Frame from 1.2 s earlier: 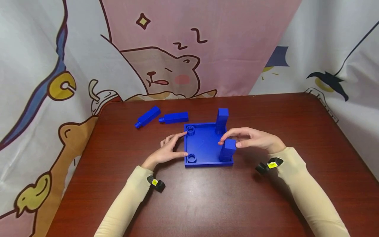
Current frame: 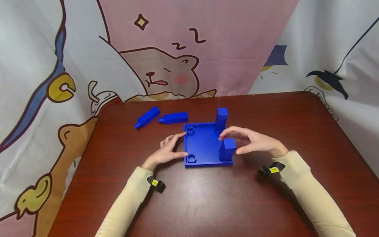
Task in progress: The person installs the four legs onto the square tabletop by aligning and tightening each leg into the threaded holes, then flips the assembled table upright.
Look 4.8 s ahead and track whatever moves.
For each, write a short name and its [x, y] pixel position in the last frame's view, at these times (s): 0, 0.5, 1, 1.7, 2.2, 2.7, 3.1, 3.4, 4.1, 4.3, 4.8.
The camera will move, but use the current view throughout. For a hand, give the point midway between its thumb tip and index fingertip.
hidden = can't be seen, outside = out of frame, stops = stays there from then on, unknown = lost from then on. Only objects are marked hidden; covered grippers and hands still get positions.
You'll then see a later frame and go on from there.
left hand: [191, 143] [191, 143] [191, 143] [191, 143] [191, 143] [189, 139] [187, 136] [187, 132] [178, 118] [179, 115] [187, 116]
right hand: [233, 144] [231, 143] [232, 144] [231, 142] [232, 142] [233, 140] [238, 120] [233, 108] [226, 110] stops

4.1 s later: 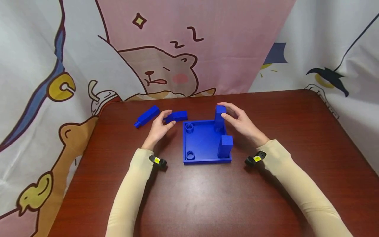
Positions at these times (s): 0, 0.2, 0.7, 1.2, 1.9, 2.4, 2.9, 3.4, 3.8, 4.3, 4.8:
blue table leg: [174, 117] [174, 117] [174, 117] [172, 118] [171, 117] [172, 115] [176, 115] [179, 113] [185, 111] [186, 113] [187, 115]
left hand: [178, 116] [178, 114] [186, 115] [184, 116] [180, 112] [179, 109] [180, 107] [181, 104] [185, 104] [186, 106] [192, 107]

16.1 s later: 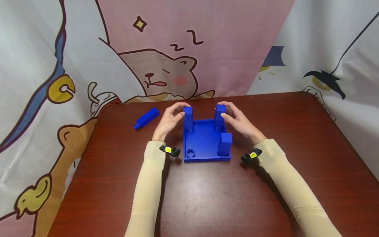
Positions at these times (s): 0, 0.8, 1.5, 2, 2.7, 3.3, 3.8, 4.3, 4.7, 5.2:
blue table leg: [147, 118] [147, 118] [147, 118] [148, 118] [147, 117] [148, 119] [151, 114] [153, 115] [158, 118] [168, 123]
left hand: [191, 109] [182, 109] [152, 109] [154, 109] [156, 110] [157, 113] [156, 108] [157, 108] [162, 110] [171, 115]

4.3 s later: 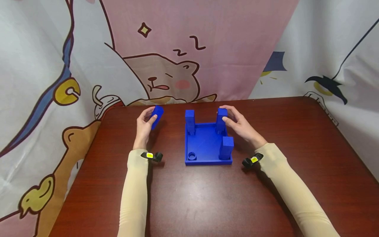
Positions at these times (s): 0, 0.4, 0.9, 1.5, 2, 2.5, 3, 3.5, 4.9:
blue table leg: [156, 118] [161, 120] [170, 125] [177, 132] [187, 138] [192, 144] [192, 148] stops
left hand: [160, 111] [164, 112] [173, 118] [179, 126] [189, 131] [193, 136] [192, 142] [196, 141] [194, 134]

